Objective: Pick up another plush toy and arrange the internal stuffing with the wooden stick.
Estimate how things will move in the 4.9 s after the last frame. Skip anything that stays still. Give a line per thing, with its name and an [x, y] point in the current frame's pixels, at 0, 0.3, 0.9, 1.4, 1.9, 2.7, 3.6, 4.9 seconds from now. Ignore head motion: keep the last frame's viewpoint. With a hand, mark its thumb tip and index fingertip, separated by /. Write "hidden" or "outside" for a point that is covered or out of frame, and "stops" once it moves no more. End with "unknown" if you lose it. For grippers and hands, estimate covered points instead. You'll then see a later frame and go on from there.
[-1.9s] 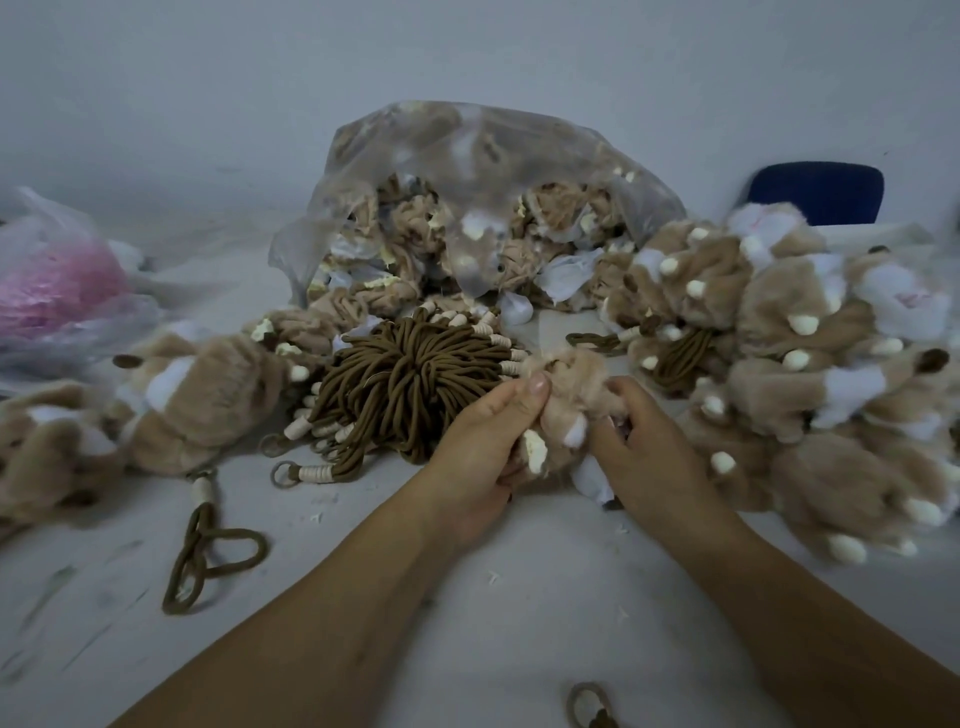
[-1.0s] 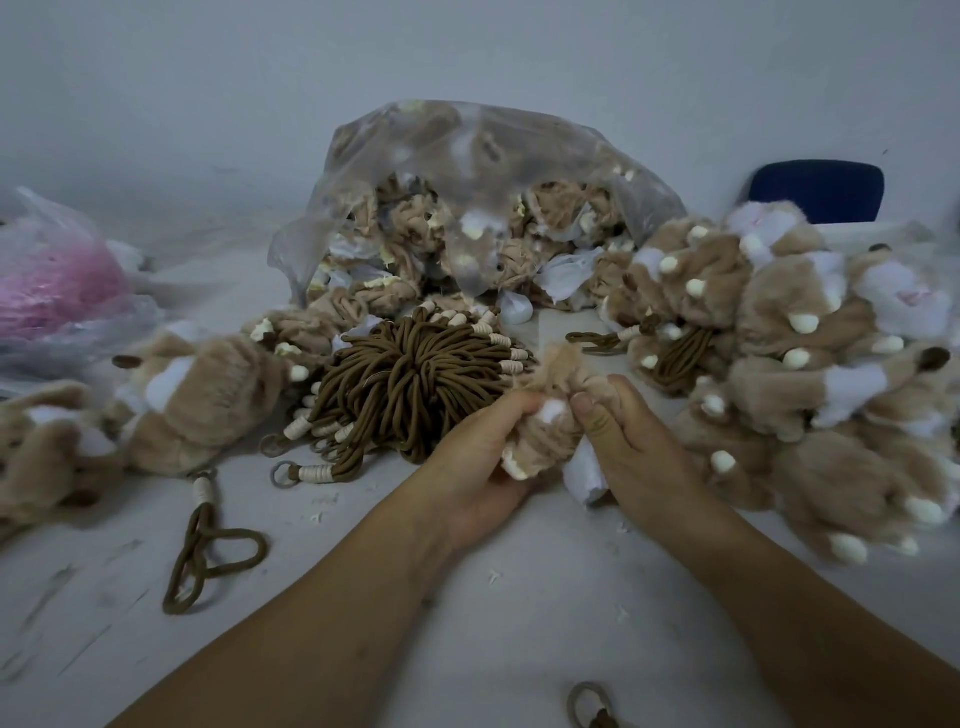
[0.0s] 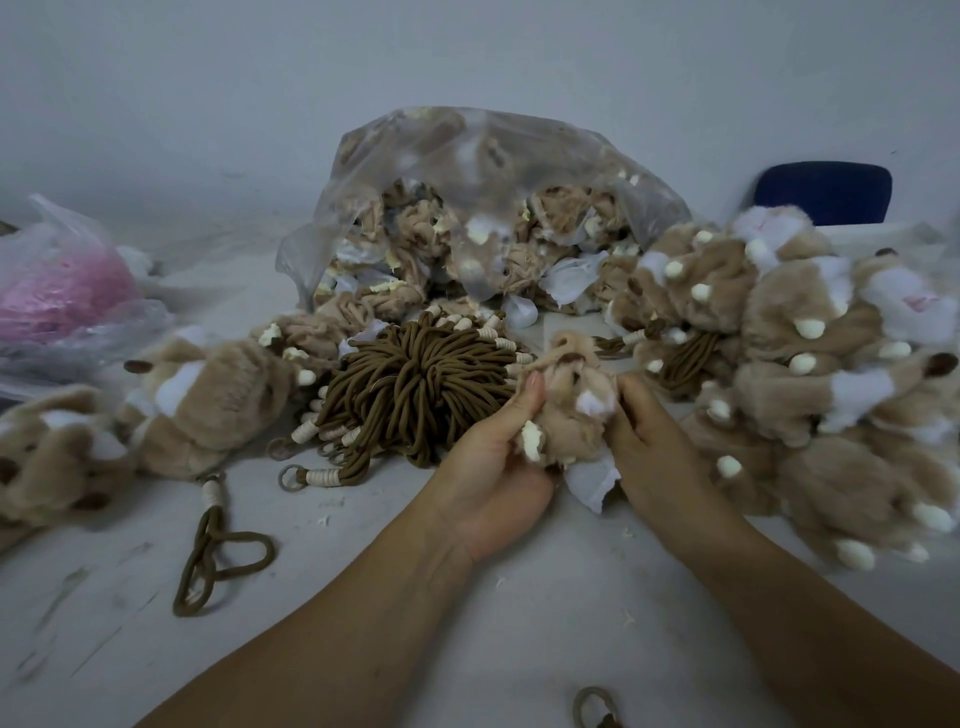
tan and white plush toy: [570, 413] [554, 383] [591, 384] [597, 443] [577, 403] [593, 445] [566, 418] [554, 464]
left hand: [548, 378]/[588, 373] [541, 378]/[565, 378] [604, 476]/[652, 390] [584, 422]/[578, 408] [518, 409]/[507, 382] [582, 439]/[582, 415] [524, 393]/[536, 388] [549, 424]/[566, 425]
right hand: [595, 388]/[590, 413] [594, 383]/[603, 355] [608, 452]/[616, 411] [573, 416]/[589, 434] [642, 380]/[656, 414] [595, 389]/[600, 405] [565, 405]/[596, 436] [542, 421]/[578, 455]

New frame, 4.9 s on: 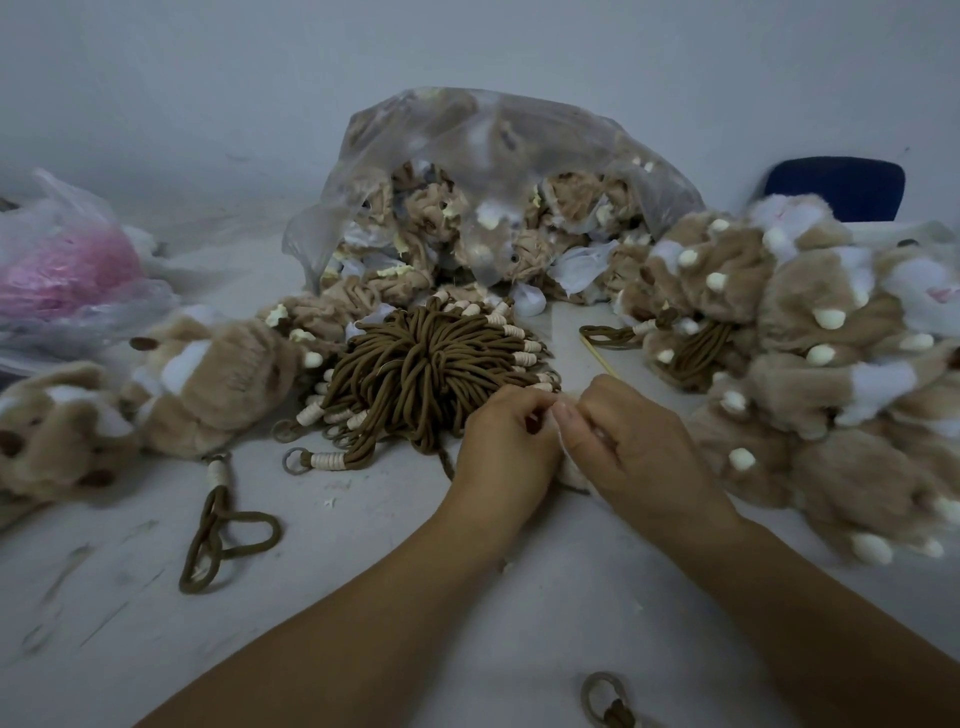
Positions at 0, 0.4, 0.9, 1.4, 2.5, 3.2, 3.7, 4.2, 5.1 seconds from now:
tan and white plush toy: [564, 450] [555, 414] [571, 438] [571, 443] [569, 454] [596, 472] [569, 458] [577, 470] [562, 451]
left hand: [559, 411]/[577, 412] [532, 397]/[534, 368] [555, 390]/[557, 391] [556, 368]/[581, 379] [533, 399]/[558, 409] [593, 423]/[585, 401] [553, 400]/[541, 385] [576, 367]/[585, 394] [541, 412]/[578, 392]
right hand: [554, 406]/[591, 440] [552, 420]/[594, 451] [573, 418]/[587, 433] [573, 418]/[575, 391] [594, 396]/[601, 393] [602, 400]/[601, 400] [567, 415]/[592, 411] [586, 417]/[593, 399] [581, 420]/[584, 404]

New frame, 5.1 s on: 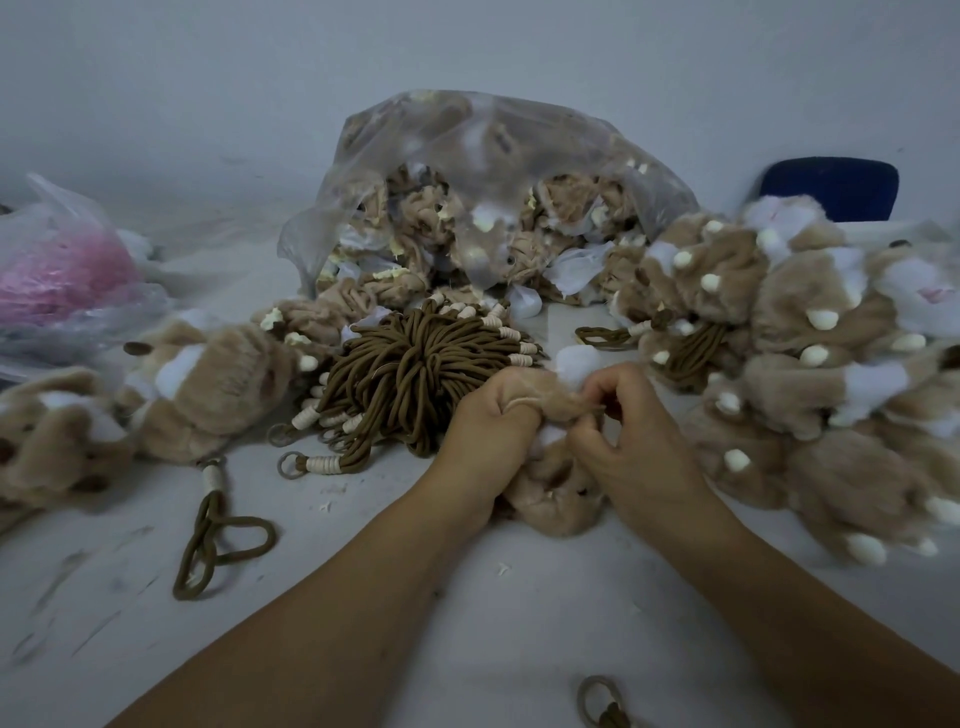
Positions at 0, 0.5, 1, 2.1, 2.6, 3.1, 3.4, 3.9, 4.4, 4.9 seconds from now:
tan and white plush toy: [558, 453] [567, 459] [571, 473] [576, 487] [585, 480] [560, 467] [565, 469] [564, 450] [583, 411] [573, 396]
left hand: [536, 414]/[573, 394] [558, 399]/[581, 393] [576, 390]/[570, 393] [564, 407]/[569, 426] [608, 418]/[584, 404] [563, 394]/[548, 389] [565, 398]/[551, 385] [555, 382]/[549, 356] [538, 368]/[575, 344] [576, 376]/[574, 367]
right hand: [576, 422]/[579, 406] [582, 404]/[598, 402] [582, 408]/[598, 404] [576, 416]/[591, 410] [595, 400]/[605, 398] [566, 404]/[581, 405] [571, 411]/[589, 424] [595, 379]/[591, 413] [600, 382]/[597, 362] [600, 390]/[593, 389]

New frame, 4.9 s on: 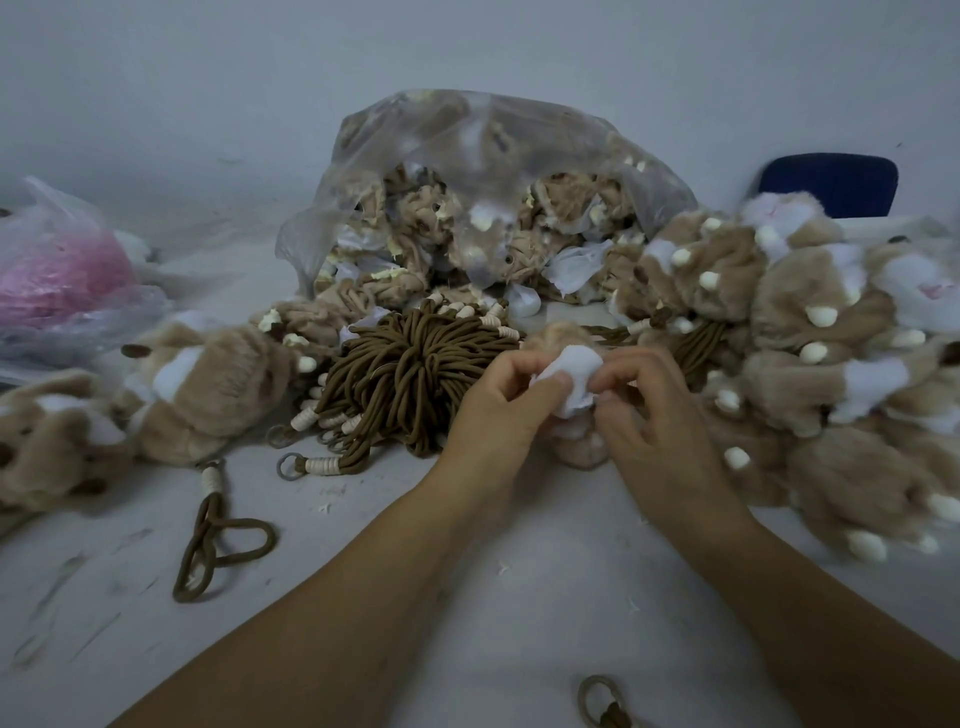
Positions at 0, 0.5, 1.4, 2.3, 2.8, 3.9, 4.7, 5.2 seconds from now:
tan and white plush toy: [571, 396] [571, 397] [566, 406] [570, 407] [568, 409] [571, 404] [551, 400] [571, 395]
left hand: [574, 377]/[572, 368] [583, 388]/[581, 385] [560, 390]/[543, 389] [580, 390]/[563, 379] [592, 391]/[565, 401] [569, 390]/[572, 389] [529, 378]/[528, 381] [607, 396]/[581, 385]
right hand: [599, 390]/[592, 390] [589, 389]/[600, 379] [580, 390]/[583, 408] [608, 379]/[599, 403] [582, 389]/[584, 403] [576, 398]/[591, 408] [542, 437]/[544, 403] [577, 405]/[574, 408]

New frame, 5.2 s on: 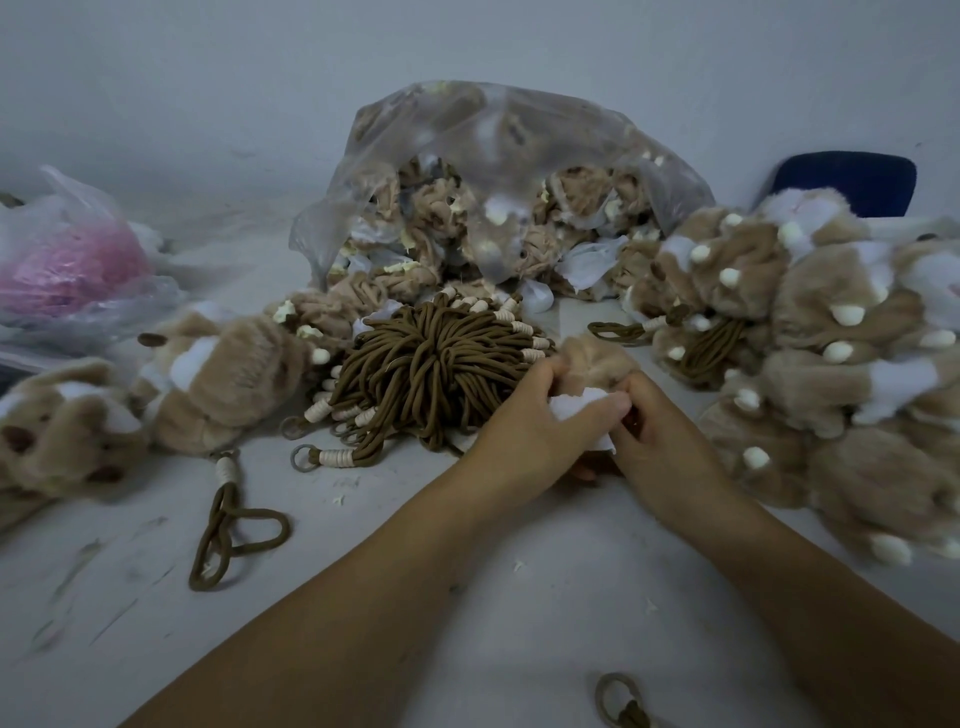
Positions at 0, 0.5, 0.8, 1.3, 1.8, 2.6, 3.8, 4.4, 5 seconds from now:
tan and white plush toy: [588, 390] [573, 393] [572, 388] [589, 390] [566, 383] [604, 377] [597, 392] [580, 394] [582, 394]
left hand: [626, 392]/[598, 380] [574, 394]/[557, 385] [574, 379]/[564, 380] [582, 387]/[583, 396] [548, 380]/[531, 386] [603, 405]/[585, 388] [596, 408]/[583, 417] [558, 384]/[552, 400] [559, 379]/[555, 396]
right hand: [594, 400]/[590, 403] [578, 405]/[586, 422] [581, 394]/[586, 413] [596, 385]/[600, 411] [573, 408]/[582, 422] [608, 381]/[622, 404] [594, 393]/[603, 398] [611, 370]/[586, 391] [605, 378]/[585, 397]

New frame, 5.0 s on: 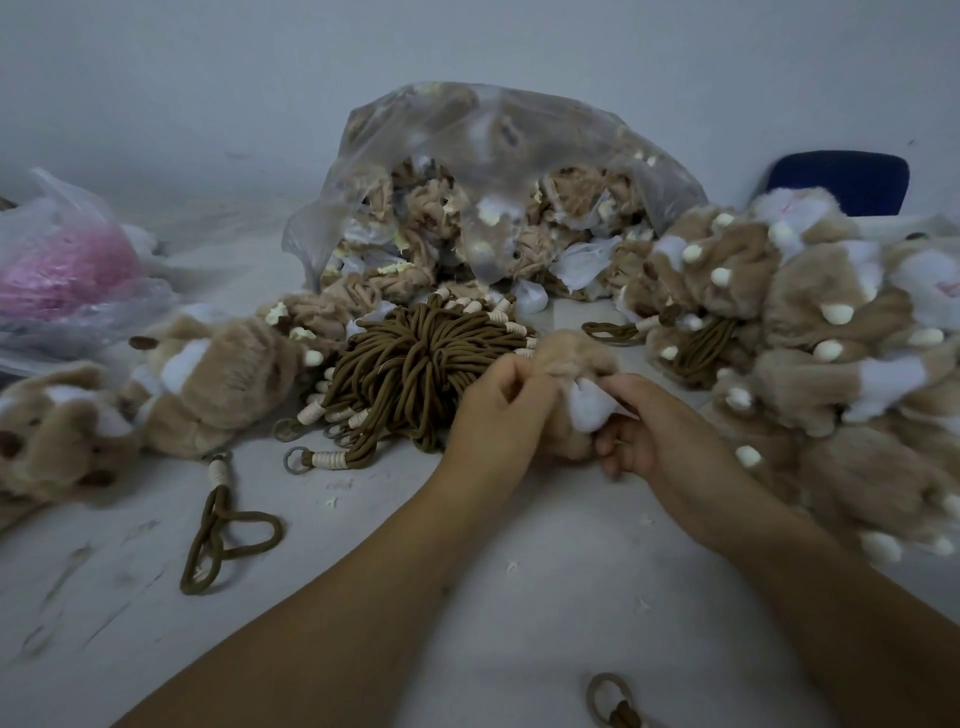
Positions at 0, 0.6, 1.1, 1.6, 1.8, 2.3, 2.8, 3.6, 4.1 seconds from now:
tan and white plush toy: [574, 395] [599, 388] [601, 396] [597, 397] [586, 415] [619, 391] [565, 403] [612, 409] [566, 377]
left hand: [551, 379]/[547, 396] [600, 409]/[577, 423] [606, 401]/[592, 424] [634, 437]/[606, 454] [578, 373]/[578, 393] [628, 417]/[580, 343] [552, 363]/[561, 357] [612, 381]/[609, 370] [531, 369]/[523, 357]
right hand: [597, 378]/[578, 398] [598, 392]/[610, 390] [617, 383]/[621, 403] [591, 411]/[604, 386] [597, 382]/[602, 386] [647, 366]/[630, 343] [604, 381]/[592, 389] [625, 387]/[629, 359] [653, 374]/[645, 359]

